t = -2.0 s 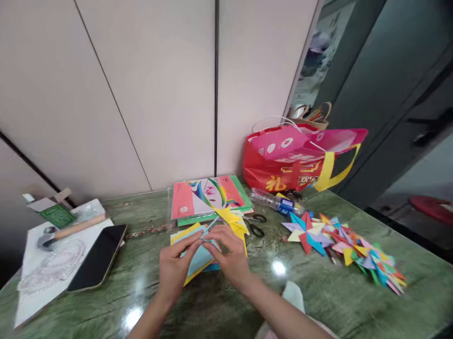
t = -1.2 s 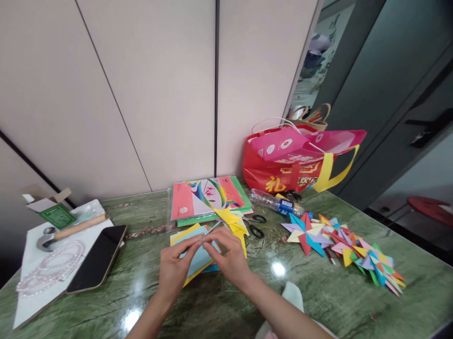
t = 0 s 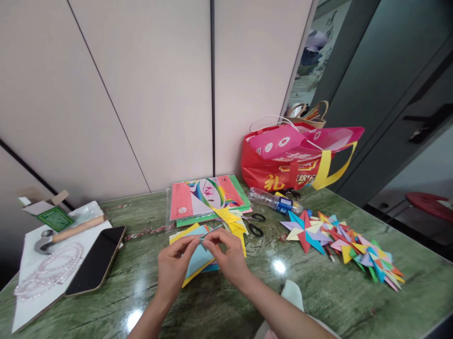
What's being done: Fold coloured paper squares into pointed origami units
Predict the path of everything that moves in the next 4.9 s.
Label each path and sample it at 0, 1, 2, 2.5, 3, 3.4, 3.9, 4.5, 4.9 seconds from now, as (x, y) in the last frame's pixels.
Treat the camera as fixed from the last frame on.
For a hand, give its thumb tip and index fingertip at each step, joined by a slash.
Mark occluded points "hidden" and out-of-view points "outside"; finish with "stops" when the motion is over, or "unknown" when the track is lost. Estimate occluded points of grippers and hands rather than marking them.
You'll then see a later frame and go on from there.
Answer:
left hand: (200, 242)/(201, 239) (191, 235)/(190, 235) (195, 237)/(196, 238) (200, 242)/(201, 242) (208, 248)/(200, 233) (201, 243)/(191, 233) (200, 241)/(197, 239) (199, 241)/(197, 245) (202, 243)/(199, 246)
right hand: (205, 242)/(203, 245) (208, 237)/(216, 226) (207, 240)/(210, 233) (204, 243)/(206, 242) (208, 237)/(207, 236) (208, 236)/(209, 235) (205, 239)/(208, 238) (204, 238)/(205, 239) (205, 235)/(206, 243)

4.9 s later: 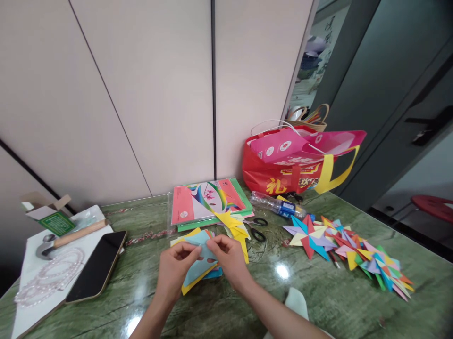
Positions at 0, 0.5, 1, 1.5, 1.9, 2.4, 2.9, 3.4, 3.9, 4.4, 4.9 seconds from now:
light blue pointed origami unit: (200, 244) (202, 247) (199, 251) (195, 248) (195, 248) (192, 248) (232, 218) (237, 226) stops
light blue paper square: (197, 264) (197, 264) (197, 264) (197, 264) (197, 264) (197, 264) (197, 264) (198, 254) (199, 253) (199, 251) (194, 241)
left hand: (204, 248)/(200, 252) (200, 246)/(190, 243) (202, 246)/(201, 249) (192, 242)/(191, 247) (192, 241)/(190, 246) (190, 241)/(188, 249) (201, 259)/(196, 253) (199, 282)/(199, 262) (198, 281)/(200, 258) (193, 263)/(198, 264) (190, 237)/(190, 234)
right hand: (207, 241)/(208, 248) (206, 243)/(207, 251) (202, 250)/(205, 257) (194, 262)/(201, 262) (194, 262)/(201, 264) (196, 258)/(201, 261) (221, 227)/(225, 233) (212, 238)/(213, 237) (215, 247)/(209, 239) (215, 243)/(210, 236) (210, 239)/(214, 236)

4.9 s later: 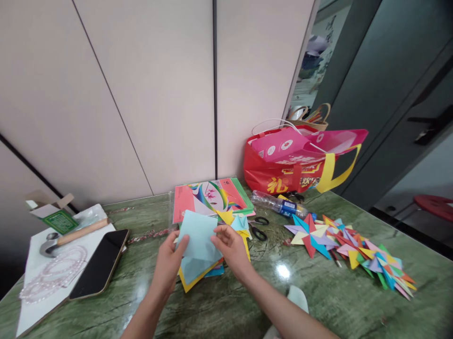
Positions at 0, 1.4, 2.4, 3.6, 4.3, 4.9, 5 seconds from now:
light blue paper square: (198, 236) (199, 238) (205, 241) stops
left hand: (192, 235)/(192, 232) (183, 231)/(190, 224) (198, 243)/(191, 227) stops
right hand: (212, 238)/(216, 234) (204, 249)/(203, 246) (211, 239)/(215, 223) (209, 243)/(210, 238) (209, 243)/(212, 236) (210, 241)/(212, 236) (211, 239)/(213, 236)

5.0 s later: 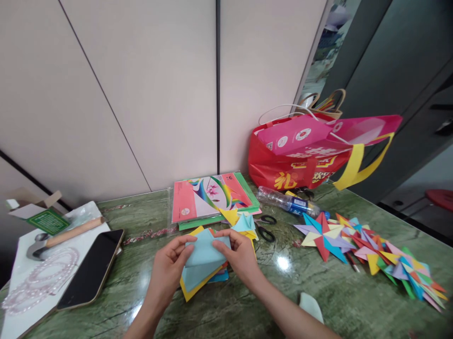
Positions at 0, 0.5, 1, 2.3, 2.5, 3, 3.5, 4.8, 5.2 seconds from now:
light blue paper square: (207, 250) (207, 252) (205, 255) (209, 250) (206, 256) (206, 253) (205, 249) (197, 246) (197, 246)
left hand: (196, 246)/(196, 241) (196, 247)/(196, 240) (211, 258)/(209, 250) (207, 256)/(206, 242) (205, 255)/(204, 245) (203, 252)/(204, 247) (199, 250)/(200, 242) (192, 244)/(191, 236) (191, 245)/(189, 235)
right hand: (213, 243)/(215, 239) (213, 243)/(216, 244) (213, 245)/(216, 247) (216, 241)/(218, 242) (212, 246)/(215, 248) (211, 249)/(213, 235) (206, 265)/(208, 245) (213, 246)/(213, 243) (215, 244)/(214, 236)

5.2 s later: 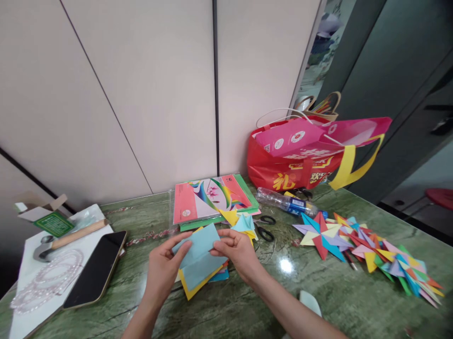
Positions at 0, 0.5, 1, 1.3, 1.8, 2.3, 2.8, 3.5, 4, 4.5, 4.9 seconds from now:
light blue paper square: (198, 245) (198, 244) (198, 243) (198, 243) (202, 247) (203, 250) (200, 251) (198, 252) (203, 261) (206, 251) (206, 249)
left hand: (192, 244)/(190, 234) (193, 244)/(190, 235) (191, 244)/(190, 234) (191, 243)/(191, 235) (196, 247)/(197, 241) (198, 249)/(201, 243) (194, 249)/(198, 242) (187, 246)/(190, 238) (202, 255)/(205, 246) (213, 263)/(208, 251) (211, 259)/(206, 255)
right hand: (215, 243)/(214, 235) (215, 243)/(214, 235) (215, 241)/(215, 239) (215, 241)/(215, 240) (207, 257)/(209, 248) (205, 261)/(209, 253) (209, 256)/(211, 249) (222, 241)/(224, 235) (212, 257)/(206, 254) (216, 248)/(211, 243) (210, 260)/(208, 244)

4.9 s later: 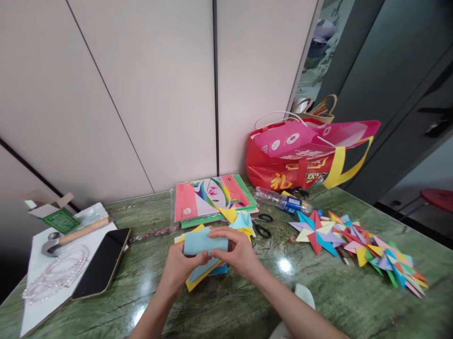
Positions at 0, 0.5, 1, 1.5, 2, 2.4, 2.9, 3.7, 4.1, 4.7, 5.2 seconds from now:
light blue paper square: (206, 243) (208, 242) (215, 232) (204, 242) (204, 242) (208, 253) (204, 239) (210, 239) (211, 238) stops
left hand: (211, 252)/(206, 250) (195, 246)/(190, 245) (199, 239)/(201, 248) (206, 242)/(209, 231) (207, 245)/(206, 232) (208, 255)/(208, 237) (200, 240)/(200, 248) (209, 248)/(213, 236) (209, 247)/(211, 235) stops
right hand: (210, 253)/(208, 238) (212, 250)/(210, 236) (220, 238)/(224, 223) (211, 256)/(200, 239) (212, 247)/(209, 227) (221, 242)/(209, 239) (204, 270)/(197, 260) (211, 248)/(213, 248) (209, 250)/(215, 243) (210, 247)/(215, 242) (212, 246)/(214, 240)

